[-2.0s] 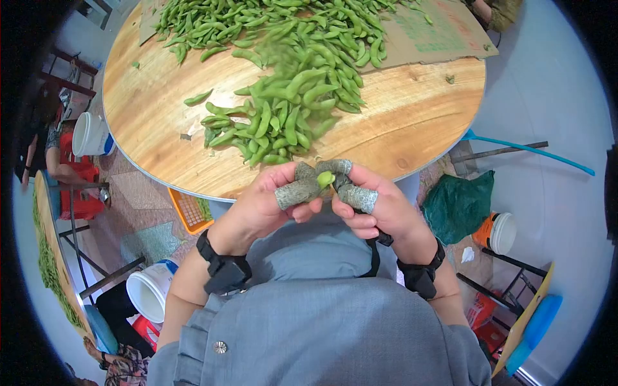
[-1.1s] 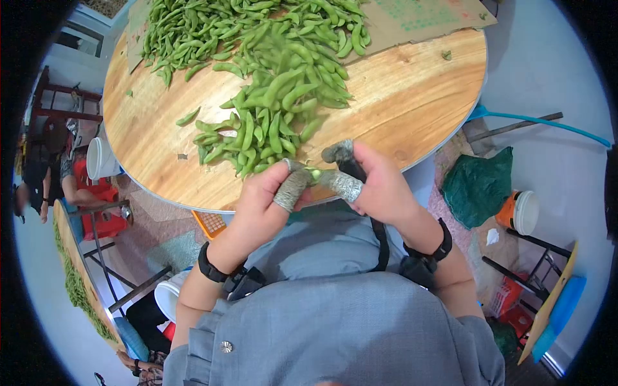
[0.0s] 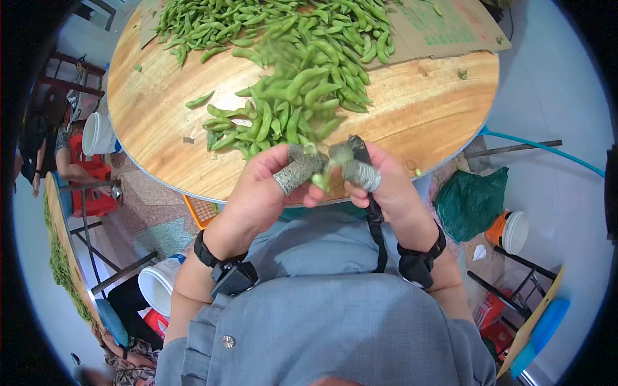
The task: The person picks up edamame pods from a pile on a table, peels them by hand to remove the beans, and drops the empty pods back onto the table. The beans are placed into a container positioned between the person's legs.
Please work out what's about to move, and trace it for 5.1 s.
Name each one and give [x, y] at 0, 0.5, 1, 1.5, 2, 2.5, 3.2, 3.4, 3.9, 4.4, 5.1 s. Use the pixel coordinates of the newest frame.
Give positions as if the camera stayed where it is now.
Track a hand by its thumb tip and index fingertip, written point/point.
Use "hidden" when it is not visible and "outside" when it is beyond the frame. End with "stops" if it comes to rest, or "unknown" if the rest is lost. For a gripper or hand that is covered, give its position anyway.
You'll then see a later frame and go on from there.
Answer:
green edamame pod: [320, 179] [334, 176] [315, 175] [199, 157] [193, 203] hidden hidden hidden hidden hidden hidden
left hand: [309, 163]/[318, 159] [314, 176]/[316, 162] [303, 184]/[308, 166] [209, 166]/[211, 144] [199, 205]/[205, 192] [168, 194]/[156, 173] [316, 185]/[318, 173] [311, 186]/[318, 176] [312, 183]/[314, 174] [302, 186]/[303, 171] [305, 187]/[300, 174]
right hand: [345, 165]/[340, 160] [326, 186]/[327, 171] [337, 187]/[326, 174] [337, 207]/[324, 190] [319, 206]/[315, 191] [339, 151]/[337, 131] [340, 171]/[334, 154] [350, 188]/[330, 160] [336, 184]/[319, 171] [340, 195]/[319, 168] [334, 204]/[310, 177]

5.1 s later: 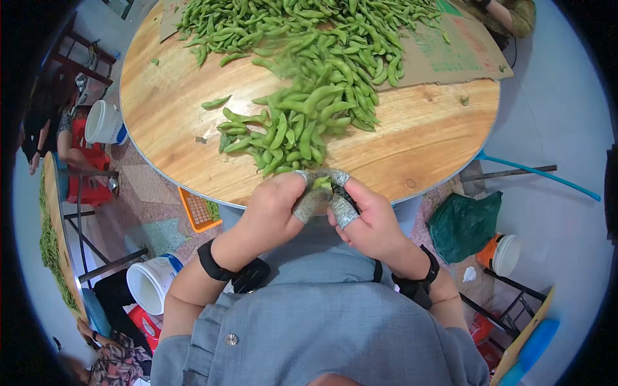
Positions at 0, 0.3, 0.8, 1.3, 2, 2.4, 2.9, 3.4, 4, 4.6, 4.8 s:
green edamame pod: [322, 182] [324, 178] [309, 174] [328, 216] [332, 207] [325, 197] [308, 204] [175, 193] hidden hidden hidden
left hand: [314, 196]/[310, 183] [316, 191]/[318, 195] [301, 195]/[302, 195] [301, 228]/[303, 217] [323, 220]/[328, 215] [316, 217]/[313, 212] [293, 223]/[293, 216] [173, 204]/[160, 199] [309, 185]/[312, 186] [319, 189]/[326, 174] [320, 187]/[324, 175]
right hand: [340, 213]/[320, 187] [339, 196]/[327, 181] [333, 219]/[332, 206] [331, 207]/[327, 207] [339, 196]/[335, 194] [329, 208]/[337, 198] [329, 224]/[336, 208] [327, 169]/[341, 163] [343, 194]/[346, 163] [349, 204]/[328, 165] [347, 193]/[329, 163]

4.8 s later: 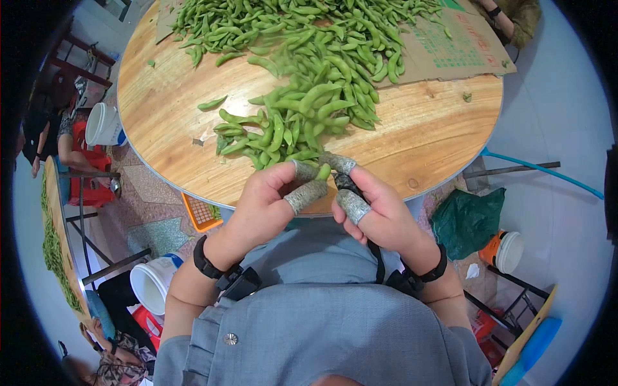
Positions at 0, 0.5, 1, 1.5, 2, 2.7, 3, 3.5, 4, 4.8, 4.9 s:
green edamame pod: [323, 173] [324, 193] [314, 200] [309, 186] [318, 194] hidden hidden hidden hidden hidden hidden
green edamame pod: hidden hidden hidden hidden hidden [306, 196] [318, 199] [314, 175] [315, 192] [322, 181] [327, 185]
left hand: [318, 190]/[323, 177] [319, 207]/[321, 199] [304, 198]/[313, 197] [293, 204]/[293, 196] [306, 210]/[310, 172] [192, 195]/[189, 180] [302, 218]/[308, 215] [303, 192]/[308, 186] [300, 207]/[304, 195] [316, 196]/[316, 188] [312, 188]/[320, 191]
right hand: [346, 196]/[327, 165] [344, 208]/[323, 191] [342, 214]/[323, 191] [337, 215]/[348, 205] [320, 211]/[320, 204] [325, 206]/[326, 189] [327, 214]/[330, 195] [337, 205]/[322, 177] [337, 203]/[314, 187] [343, 210]/[329, 183] [350, 210]/[334, 187]

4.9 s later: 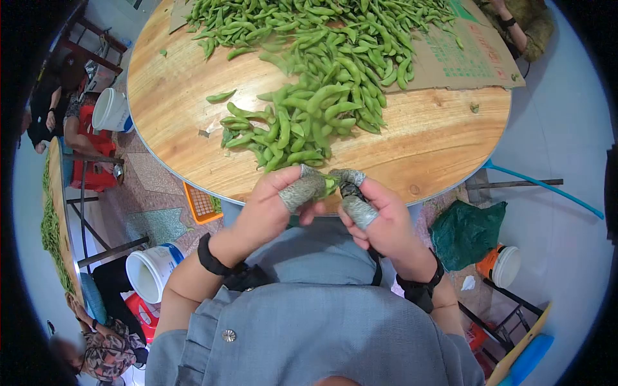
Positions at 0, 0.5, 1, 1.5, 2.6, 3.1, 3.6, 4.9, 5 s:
green edamame pod: [329, 184] [323, 195] [328, 231] [320, 204] hidden hidden hidden hidden hidden
green edamame pod: [289, 175] [289, 175] [289, 175] [289, 175] [289, 175] [304, 182] [322, 190] [325, 174] [325, 171]
left hand: [314, 186]/[322, 190] [303, 211]/[312, 199] [312, 226]/[313, 185] [299, 218]/[303, 187] [265, 203]/[270, 184] [287, 200]/[292, 187] [311, 207]/[315, 196] [309, 190]/[313, 173] [302, 194]/[308, 178]
right hand: [350, 211]/[336, 187] [346, 200]/[346, 183] [321, 219]/[324, 212] [325, 218]/[329, 202] [309, 216]/[308, 200] [337, 241]/[328, 225] [330, 197]/[333, 170] [341, 207]/[325, 174] [340, 204]/[327, 170]

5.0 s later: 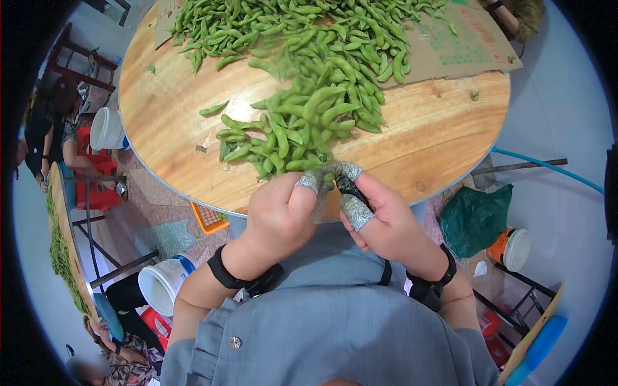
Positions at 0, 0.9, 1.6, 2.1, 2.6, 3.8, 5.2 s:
green edamame pod: [327, 179] [331, 188] [325, 208] [332, 193] [333, 197] hidden hidden
green edamame pod: hidden hidden hidden hidden hidden [309, 173] [319, 189]
left hand: [306, 204]/[310, 188] [321, 202]/[329, 200] [309, 216]/[315, 221] [316, 194]/[320, 197] [318, 207]/[322, 202] [194, 213]/[192, 194] [298, 190]/[315, 195]
right hand: [346, 212]/[329, 178] [348, 198]/[344, 177] [333, 219]/[341, 201] [338, 204]/[338, 198] [339, 197]/[336, 189] [319, 191]/[324, 176] [343, 207]/[323, 191]

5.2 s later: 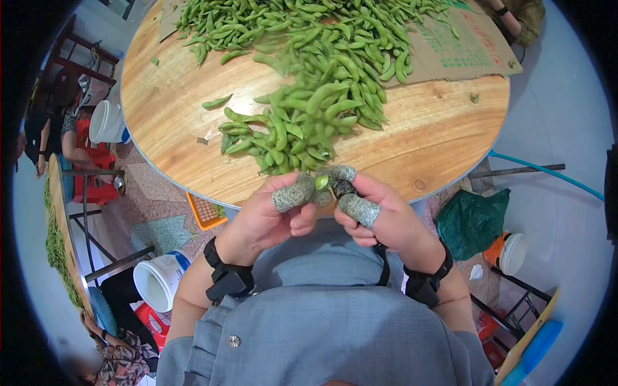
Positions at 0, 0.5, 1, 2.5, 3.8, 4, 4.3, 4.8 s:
green edamame pod: [322, 182] [332, 206] [328, 203] hidden hidden hidden hidden hidden
green edamame pod: hidden hidden hidden [335, 171] [340, 185] [339, 197] [322, 188] [337, 213]
left hand: [301, 182]/[317, 188] [331, 216]/[336, 222] [322, 222]/[321, 217] [328, 191]/[335, 175] [329, 205]/[334, 200] [327, 222]/[333, 214] [305, 207]/[308, 194] [318, 232]/[321, 214]
right hand: [345, 201]/[325, 184] [343, 209]/[340, 198] [338, 218]/[343, 204] [359, 205]/[342, 176] [358, 199]/[355, 173] [353, 202]/[363, 184] [345, 230]/[357, 216] [339, 222]/[339, 216]

